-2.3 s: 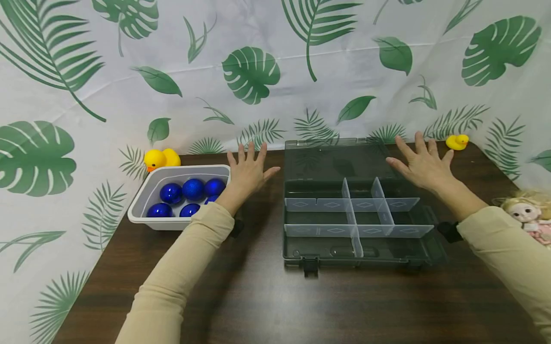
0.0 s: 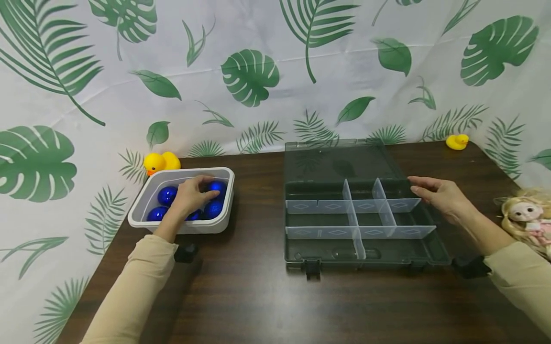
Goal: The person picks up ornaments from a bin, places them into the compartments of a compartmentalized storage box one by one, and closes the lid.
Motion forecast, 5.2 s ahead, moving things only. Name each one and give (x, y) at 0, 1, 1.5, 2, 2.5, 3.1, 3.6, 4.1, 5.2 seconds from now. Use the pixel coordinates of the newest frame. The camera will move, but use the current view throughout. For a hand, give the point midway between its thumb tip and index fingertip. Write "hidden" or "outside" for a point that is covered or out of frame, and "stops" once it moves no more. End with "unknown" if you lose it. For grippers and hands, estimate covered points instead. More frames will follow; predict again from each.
matte blue ball ornament: (216, 190) (274, 166) (353, 168) (391, 174) (398, 184) (399, 193) (393, 193) stops
matte blue ball ornament: (214, 208) (214, 208) (214, 208) (214, 208) (214, 208) (214, 208) (214, 208) (214, 208) (218, 196)
left hand: (218, 185) (274, 161) (352, 163) (394, 168) (403, 179) (399, 187) (344, 174) (241, 176) (222, 192)

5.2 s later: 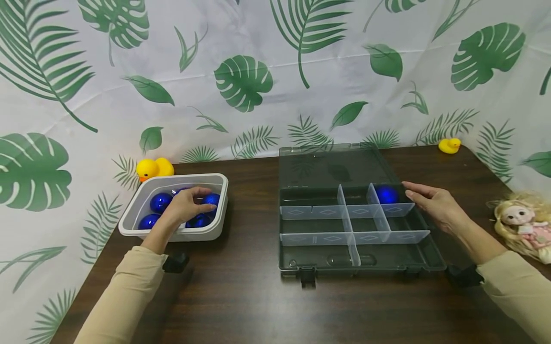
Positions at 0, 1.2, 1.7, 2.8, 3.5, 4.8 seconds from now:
matte blue ball ornament: (210, 203) (318, 172) (350, 184) (357, 198) stops
shiny blue ball ornament: (197, 222) (197, 222) (197, 222) (197, 222) (197, 222) (204, 198)
left hand: (215, 198) (318, 168) (351, 179) (347, 186) (222, 193) (207, 193)

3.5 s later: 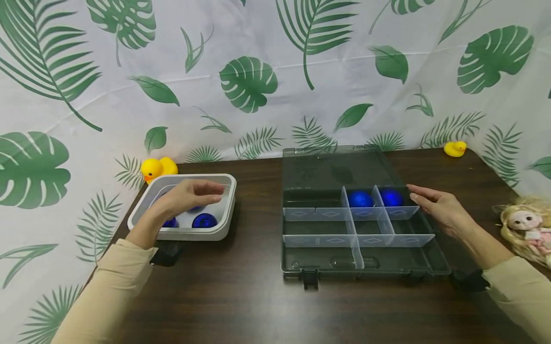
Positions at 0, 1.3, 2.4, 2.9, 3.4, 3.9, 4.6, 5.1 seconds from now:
shiny blue ball ornament: (204, 223) (208, 200) (309, 192) (315, 200) (326, 202) stops
left hand: (226, 194) (211, 194) (310, 187) (315, 195) (284, 183) (196, 183) (200, 195) (203, 196)

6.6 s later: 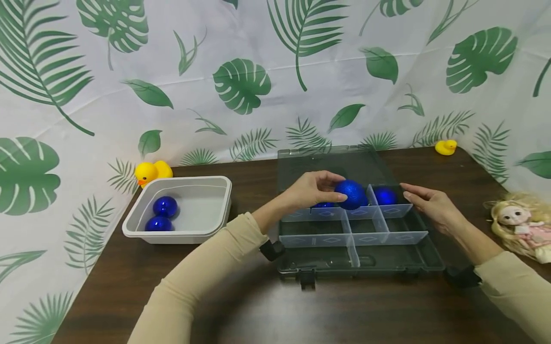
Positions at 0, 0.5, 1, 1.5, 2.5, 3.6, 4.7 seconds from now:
glittery blue ball ornament: (349, 194) (392, 196) (417, 205) (403, 212) (399, 221) stops
left hand: (347, 189) (389, 190) (411, 199) (404, 208) (337, 188) (166, 189) (174, 196)

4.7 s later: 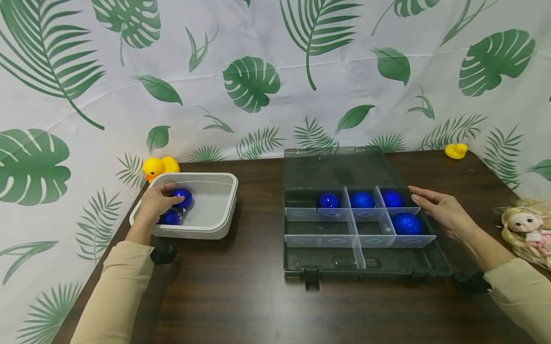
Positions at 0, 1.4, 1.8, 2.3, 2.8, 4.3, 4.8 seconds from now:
shiny blue ball ornament: (181, 199) (292, 172) (350, 185) (376, 205) (374, 218) (369, 226) (369, 226)
left hand: (181, 193) (292, 166) (350, 180) (378, 199) (378, 213) (215, 194) (185, 198)

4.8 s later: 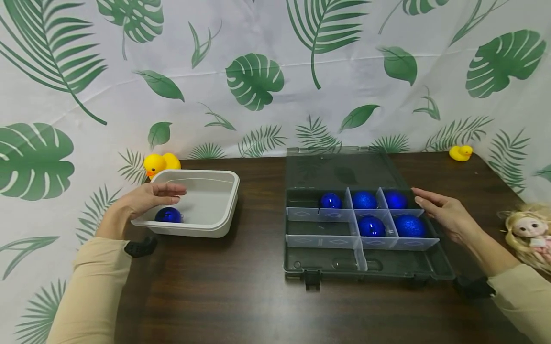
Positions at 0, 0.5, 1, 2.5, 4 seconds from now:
shiny blue ball ornament: (168, 217) (171, 217) (178, 214) (326, 216) (336, 227)
left hand: (186, 196) (185, 206) (188, 203) (334, 213) (287, 169)
right hand: (416, 192) (416, 192) (417, 192) (417, 192) (408, 177)

